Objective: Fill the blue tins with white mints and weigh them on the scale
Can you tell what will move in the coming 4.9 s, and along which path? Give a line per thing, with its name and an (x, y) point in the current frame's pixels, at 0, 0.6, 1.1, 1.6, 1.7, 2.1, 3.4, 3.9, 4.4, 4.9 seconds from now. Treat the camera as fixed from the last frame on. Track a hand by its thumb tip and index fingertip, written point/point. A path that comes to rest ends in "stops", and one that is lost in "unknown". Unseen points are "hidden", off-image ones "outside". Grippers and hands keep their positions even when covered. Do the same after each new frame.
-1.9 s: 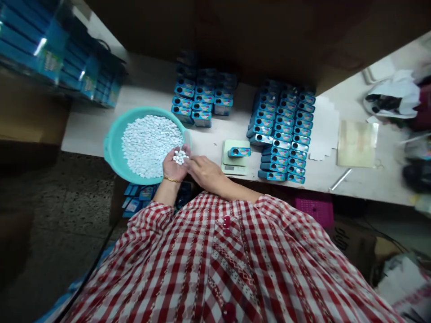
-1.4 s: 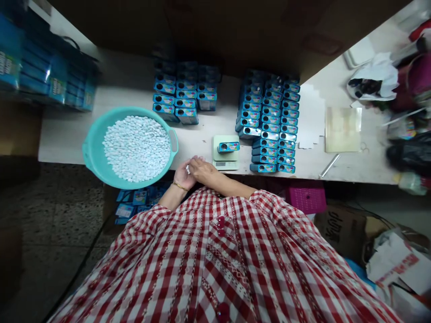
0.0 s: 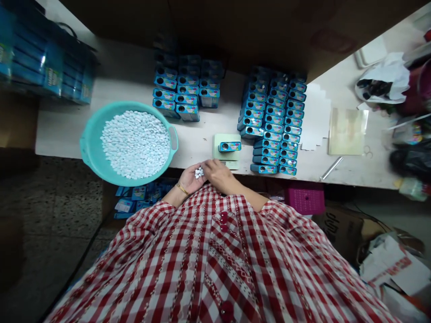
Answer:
blue mint tin: (230, 146) (230, 146) (230, 146) (230, 146) (230, 146) (230, 146) (230, 146) (227, 147) (208, 103) (208, 103)
handful of white mints: (199, 172) (201, 171) (208, 163) (200, 174) (196, 178) (196, 180) (196, 182) (206, 171) (186, 170) (198, 166)
left hand: (200, 165)/(205, 160) (202, 163)/(207, 159) (209, 155)/(215, 151) (200, 164)/(206, 161) (198, 167)/(206, 165) (197, 170)/(201, 167) (200, 174)/(203, 172) (208, 163)/(213, 164) (187, 163)/(189, 161) (200, 160)/(203, 160)
right hand: (207, 171)/(203, 166) (206, 170)/(202, 168) (225, 149)/(221, 147) (205, 174)/(200, 169) (202, 179)/(197, 176) (199, 179)/(196, 178) (201, 181)/(196, 181) (221, 162)/(219, 147) (212, 107)/(208, 100) (251, 136)/(250, 136)

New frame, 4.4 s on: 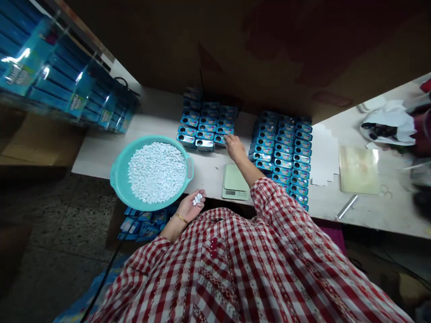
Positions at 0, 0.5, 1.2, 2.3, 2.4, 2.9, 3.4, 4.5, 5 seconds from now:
blue mint tin: (264, 165) (261, 165) (236, 183) stops
handful of white mints: (198, 199) (209, 196) (207, 206) (211, 203) (212, 202) (205, 204) stops
left hand: (200, 192)/(202, 191) (212, 189)/(215, 190) (211, 200)/(215, 191) (218, 199)/(224, 192) (218, 198)/(224, 191) (210, 199)/(215, 191) (207, 195)/(214, 197) (211, 197)/(219, 197) (208, 197)/(214, 197)
right hand: (226, 142)/(223, 136) (261, 169)/(259, 168) (213, 203)/(210, 196) (233, 190)/(228, 188) (234, 184)/(230, 182) (238, 182)/(235, 182) (209, 210)/(206, 208) (234, 181)/(230, 181) (252, 177)/(248, 176)

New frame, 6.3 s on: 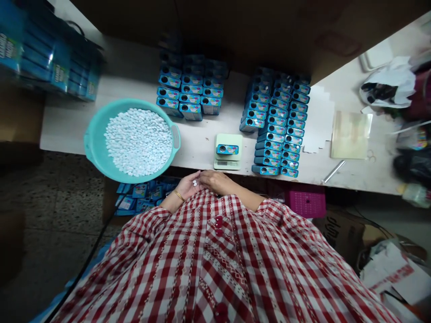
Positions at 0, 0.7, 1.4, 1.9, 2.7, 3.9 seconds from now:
blue mint tin: (228, 149) (223, 138) (210, 112) stops
blue mint tin: (253, 123) (253, 123) (252, 123) (226, 149) stops
handful of white mints: (195, 183) (194, 172) (197, 166) (200, 170) hidden hidden
left hand: (200, 173)/(206, 171) (196, 166)/(198, 165) (198, 162)/(200, 161) (201, 166)/(203, 164) (197, 169)/(207, 171) (221, 151)/(226, 145)
right hand: (200, 185)/(198, 185) (229, 142)/(227, 133) (251, 128)/(249, 127) (227, 154)/(224, 154) (199, 184)/(196, 183) (226, 147)/(222, 147)

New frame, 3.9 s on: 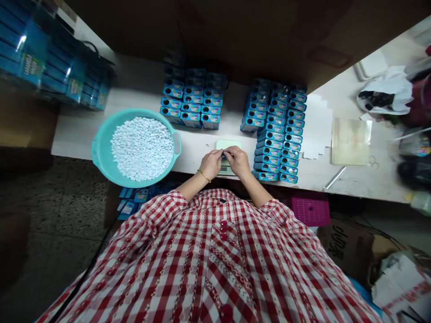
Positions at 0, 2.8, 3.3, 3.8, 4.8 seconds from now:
handful of white mints: hidden (167, 155) (201, 158) (197, 162) (201, 166)
left hand: (220, 157)/(225, 151) (163, 154)/(166, 151) (201, 151)/(204, 149) (194, 155)/(197, 152) (201, 159)/(205, 157)
right hand: (225, 153)/(221, 153) (164, 166)/(159, 169) (206, 158)/(202, 157) (224, 152)/(221, 153) (223, 154)/(220, 155)

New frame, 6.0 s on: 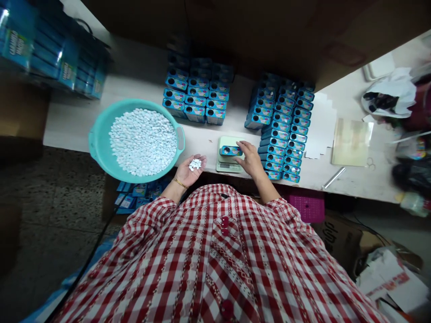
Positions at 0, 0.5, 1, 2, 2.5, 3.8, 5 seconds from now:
blue mint tin: (231, 151) (198, 125) (191, 122) stops
blue mint tin: (259, 120) (259, 120) (258, 119) (234, 149) stops
handful of white mints: (195, 164) (184, 168) (191, 164) (199, 172) (197, 177) (196, 176) (194, 175)
left hand: (194, 157)/(198, 154) (183, 161)/(185, 159) (191, 158)/(194, 156) (199, 165)/(206, 159) (200, 169)/(208, 164) (199, 168)/(204, 164) (197, 166)/(205, 162)
right hand: (235, 156)/(235, 142) (205, 133)/(203, 123) (256, 126)/(256, 120) (206, 173)/(202, 166) (202, 178)/(200, 177) (202, 177)/(200, 176) (198, 177)/(197, 176)

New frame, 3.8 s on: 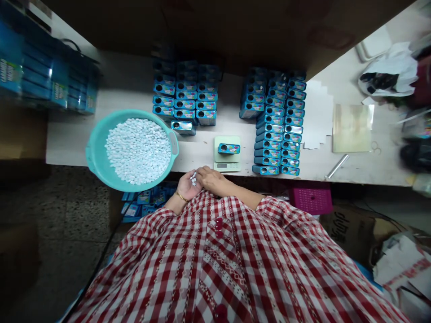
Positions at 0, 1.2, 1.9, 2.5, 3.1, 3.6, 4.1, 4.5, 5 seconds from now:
handful of white mints: (193, 179) (191, 179) (201, 170) (203, 164) (193, 182) (198, 174) (187, 175) (193, 174) (201, 169)
left hand: (196, 171)/(200, 167) (194, 170)/(202, 164) (203, 162)/(208, 158) (204, 157)/(210, 151) (193, 171)/(201, 166) (198, 164)/(207, 159) (187, 166)/(190, 165) (194, 165)/(195, 166) (201, 160)/(205, 161)
right hand: (199, 180)/(197, 179) (196, 181)/(194, 179) (207, 172)/(202, 171) (217, 154)/(213, 153) (197, 181)/(193, 179) (225, 151)/(221, 148) (246, 142)/(243, 141) (233, 147)/(230, 146) (220, 155)/(220, 142)

